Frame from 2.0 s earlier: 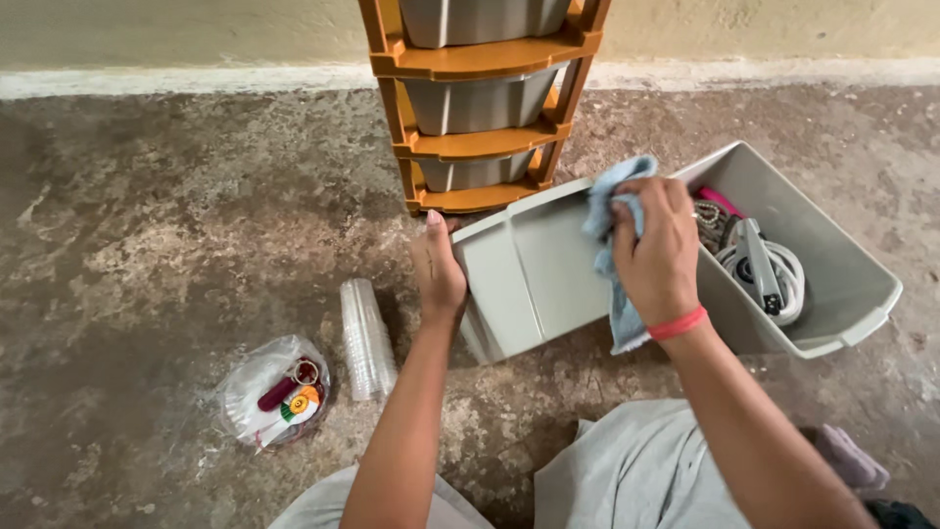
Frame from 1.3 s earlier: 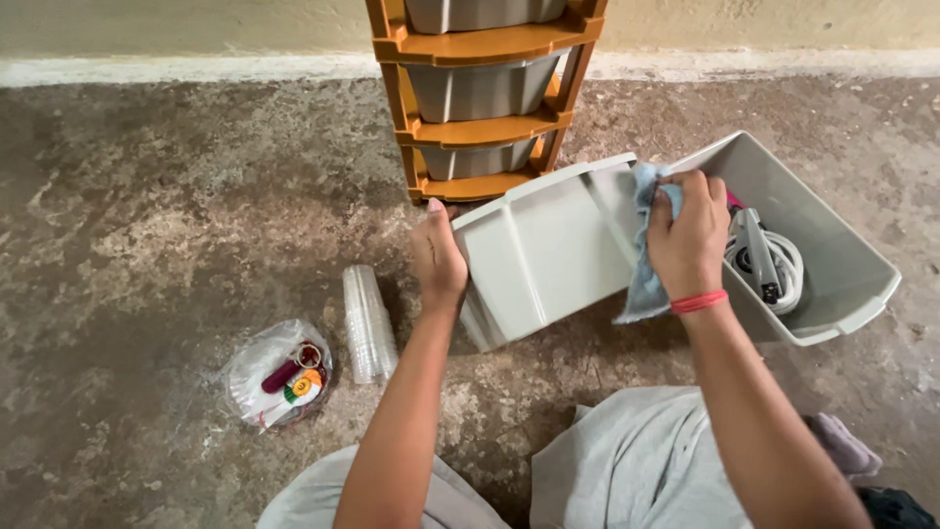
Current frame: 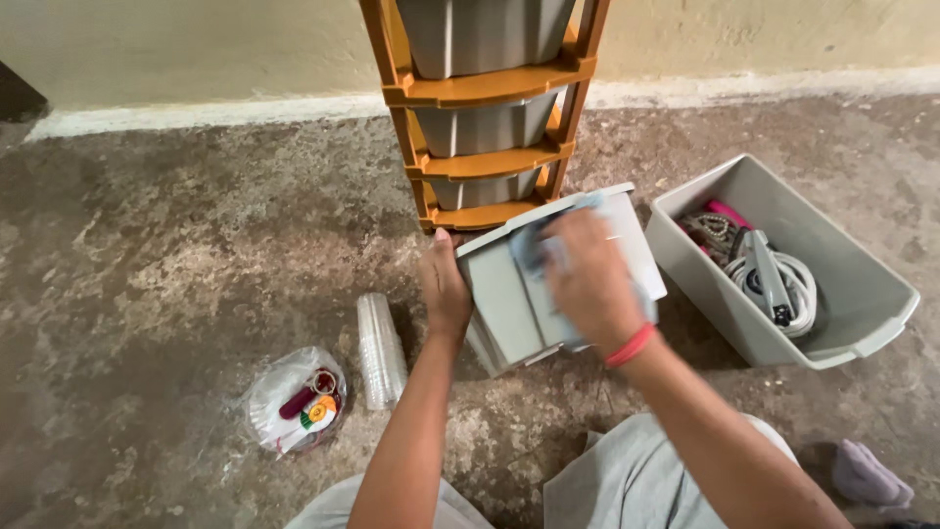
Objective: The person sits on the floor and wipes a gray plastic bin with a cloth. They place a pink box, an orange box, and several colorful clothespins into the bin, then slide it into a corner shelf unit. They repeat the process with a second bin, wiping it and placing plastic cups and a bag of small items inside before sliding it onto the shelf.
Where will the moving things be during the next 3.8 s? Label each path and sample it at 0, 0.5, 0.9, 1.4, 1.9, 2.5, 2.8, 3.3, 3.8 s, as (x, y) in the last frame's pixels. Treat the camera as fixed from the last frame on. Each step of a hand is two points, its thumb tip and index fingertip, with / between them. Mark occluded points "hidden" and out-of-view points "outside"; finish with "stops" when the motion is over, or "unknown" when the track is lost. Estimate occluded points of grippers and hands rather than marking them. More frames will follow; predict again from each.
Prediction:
light blue cloth: (558, 257) (511, 259) (618, 246) (512, 263) (566, 253) (618, 255) (513, 271) (619, 244) (604, 250)
right hand: (551, 255)/(550, 235) (486, 281)/(482, 264) (621, 210)/(627, 195) (485, 287)/(484, 270) (549, 260)/(563, 241) (632, 213)/(645, 202) (481, 292)/(477, 276) (611, 250)/(617, 222) (603, 234)/(605, 222)

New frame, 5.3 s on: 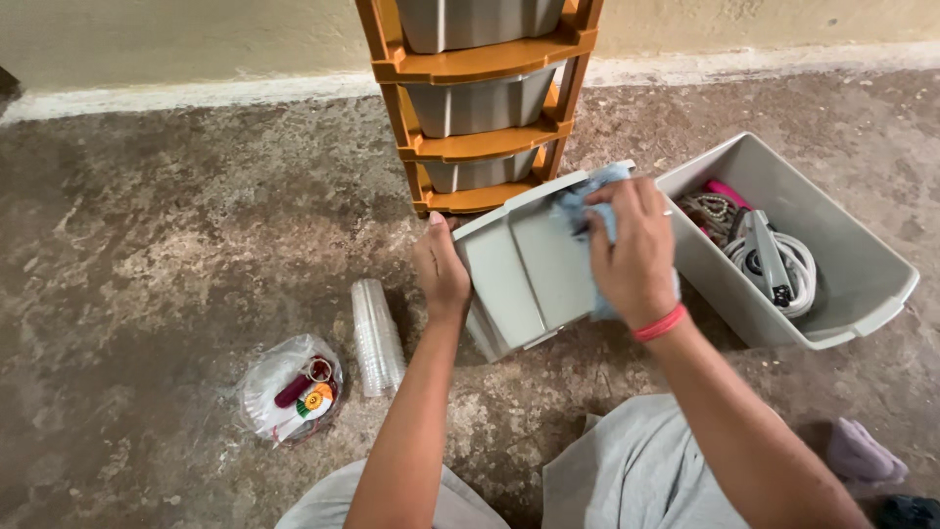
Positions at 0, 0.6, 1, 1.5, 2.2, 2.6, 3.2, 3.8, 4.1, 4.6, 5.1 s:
gray plastic bin: (555, 259) (555, 258) (555, 261) (545, 263) (552, 257) (557, 259) (549, 267) (517, 253) (554, 251) (557, 278) (553, 286)
light blue cloth: (599, 228) (503, 257) (623, 222) (594, 222) (566, 232) (601, 225) (664, 296) (679, 291) (589, 278) (481, 290) (626, 240)
left hand: (434, 218)/(470, 242) (430, 224)/(470, 244) (429, 220)/(465, 242) (426, 221)/(466, 239) (430, 219)/(472, 236) (431, 222)/(470, 241) (437, 211)/(452, 234) (598, 145)/(561, 206) (403, 231)/(438, 267) (410, 271)/(432, 295) (417, 274)/(435, 294)
right hand: (599, 216)/(598, 203) (495, 276)/(483, 265) (630, 203)/(635, 185) (588, 222)/(588, 209) (553, 238)/(548, 221) (580, 238)/(580, 217) (655, 231)/(658, 220) (690, 240)/(679, 234) (606, 263)/(599, 245) (474, 316)/(467, 300) (627, 242)/(634, 212)

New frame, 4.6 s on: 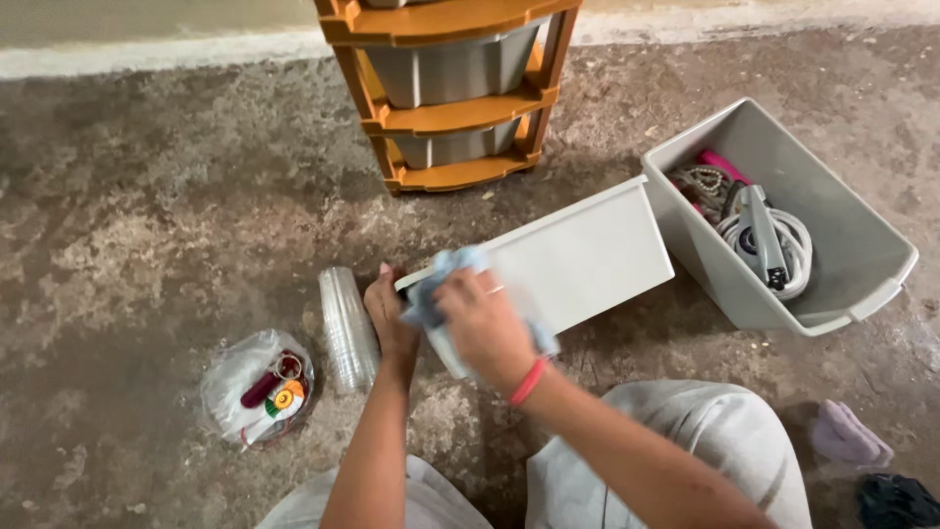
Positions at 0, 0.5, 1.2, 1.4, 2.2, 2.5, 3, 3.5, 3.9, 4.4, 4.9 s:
light blue cloth: (458, 291) (614, 233) (590, 238) (623, 233) (614, 238) (577, 250) (516, 268) (566, 257) (499, 275) (586, 242) (542, 262)
right hand: (451, 320)/(444, 303) (615, 235)/(622, 202) (584, 238)/(587, 221) (629, 207)/(635, 195) (613, 228)/(616, 212) (565, 247)/(573, 230) (512, 278)/(507, 262) (559, 264)/(560, 238) (484, 292)/(479, 273) (580, 247)/(578, 223) (530, 269)/(532, 255)

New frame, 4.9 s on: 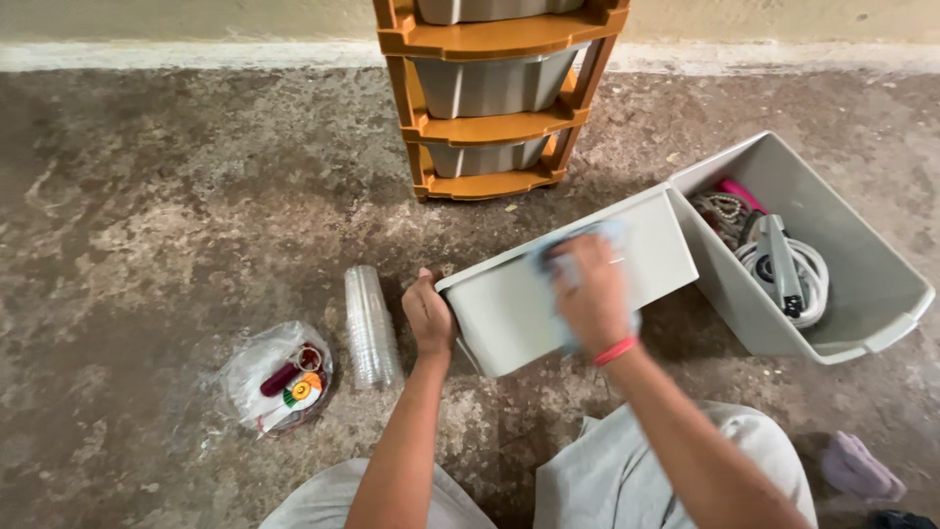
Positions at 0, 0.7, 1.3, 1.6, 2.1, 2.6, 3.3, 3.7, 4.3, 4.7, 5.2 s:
gray plastic bin: (566, 278) (572, 277) (570, 277) (568, 275) (580, 279) (564, 314) (557, 315) (560, 311) (570, 321) (577, 286) (569, 306)
light blue cloth: (573, 264) (484, 295) (625, 247) (480, 295) (667, 240) (599, 306) (633, 259) (489, 331) (700, 318) (713, 354) (720, 360)
left hand: (423, 270)/(444, 286) (426, 267)/(446, 295) (428, 270)/(450, 290) (426, 269)/(448, 297) (432, 263)/(441, 295) (409, 250)/(445, 278) (412, 269)/(430, 308) (411, 276)/(424, 312) (420, 264)/(450, 293) (416, 256)/(415, 263) (446, 314)/(431, 293)
right hand: (560, 272)/(563, 257) (463, 320)/(456, 303) (612, 242)/(620, 223) (464, 319)/(460, 302) (675, 213)/(682, 203) (602, 288)/(605, 262) (637, 218)/(639, 208) (490, 370)/(474, 361) (687, 252)/(674, 257) (726, 247)/(703, 234) (702, 295)/(686, 293)

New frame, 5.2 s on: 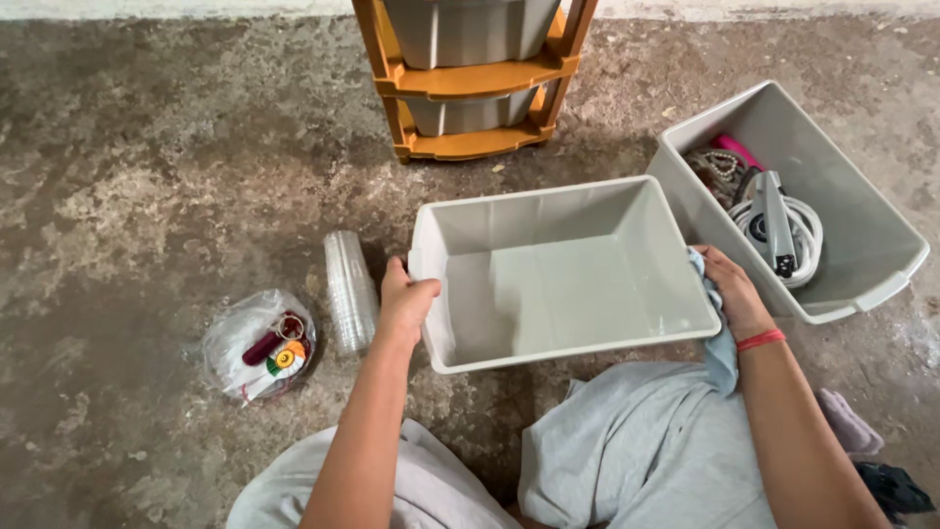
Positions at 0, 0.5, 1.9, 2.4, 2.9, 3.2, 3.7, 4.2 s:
gray plastic bin: (561, 273) (559, 294) (549, 295) (556, 295) (552, 290) (553, 290) (543, 283) (545, 280)
light blue cloth: (715, 326) (613, 233) (631, 272) (625, 282) (420, 312) (530, 385) (543, 322) (465, 270)
left hand: (436, 284)/(420, 263) (444, 289)/(417, 270) (436, 277)/(418, 264) (447, 266)/(427, 266) (395, 250)/(426, 261) (431, 259)/(427, 253) (437, 264)/(418, 264) (440, 271)/(420, 268)
right hand: (699, 260)/(683, 258) (618, 250)/(614, 204) (644, 263)/(674, 250) (624, 273)/(629, 252) (453, 350)/(426, 320) (559, 376)/(535, 385) (542, 337)/(532, 302) (476, 290)/(473, 277)

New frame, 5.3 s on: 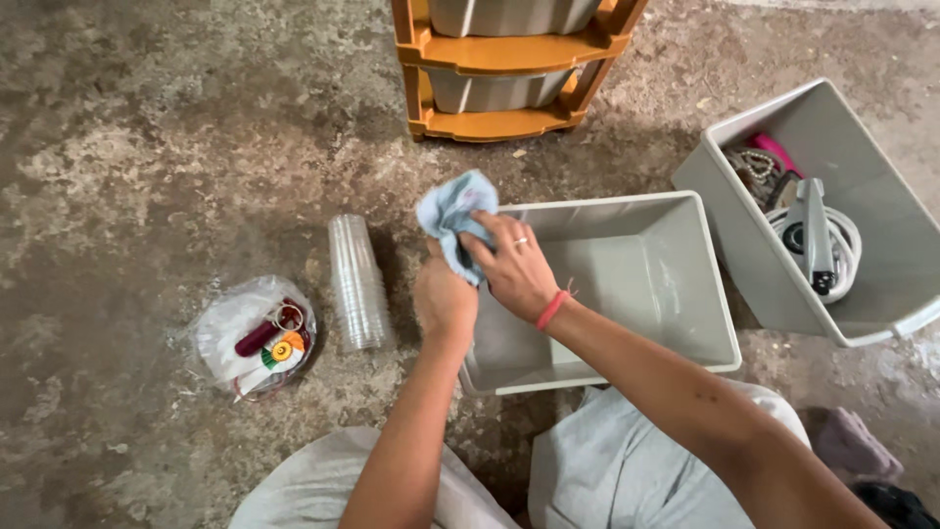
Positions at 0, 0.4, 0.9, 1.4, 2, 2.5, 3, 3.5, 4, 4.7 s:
light blue cloth: (457, 217) (583, 207) (602, 241) (504, 333) (688, 211) (663, 384) (667, 294) (766, 278) (745, 301) (553, 440)
stack of clear plastic cups: (358, 282) (358, 282) (358, 282) (358, 282) (358, 282) (358, 282) (364, 274) (612, 223) (556, 273) (542, 315)
left hand: (464, 261)/(451, 252) (459, 260)/(444, 248) (462, 260)/(446, 249) (452, 241)/(440, 248) (456, 262)/(439, 256) (470, 256)/(442, 253) (396, 287)/(331, 274) (605, 277)/(570, 204) (545, 311)/(532, 245) (393, 282)/(375, 252)
right hand: (493, 261)/(466, 236) (606, 201)/(612, 180) (575, 256)/(610, 238) (491, 326)/(470, 270) (670, 258)/(670, 249) (647, 375)/(612, 381) (693, 290)/(669, 272) (799, 285)/(778, 254) (774, 310)/(757, 280) (577, 441)/(543, 424)

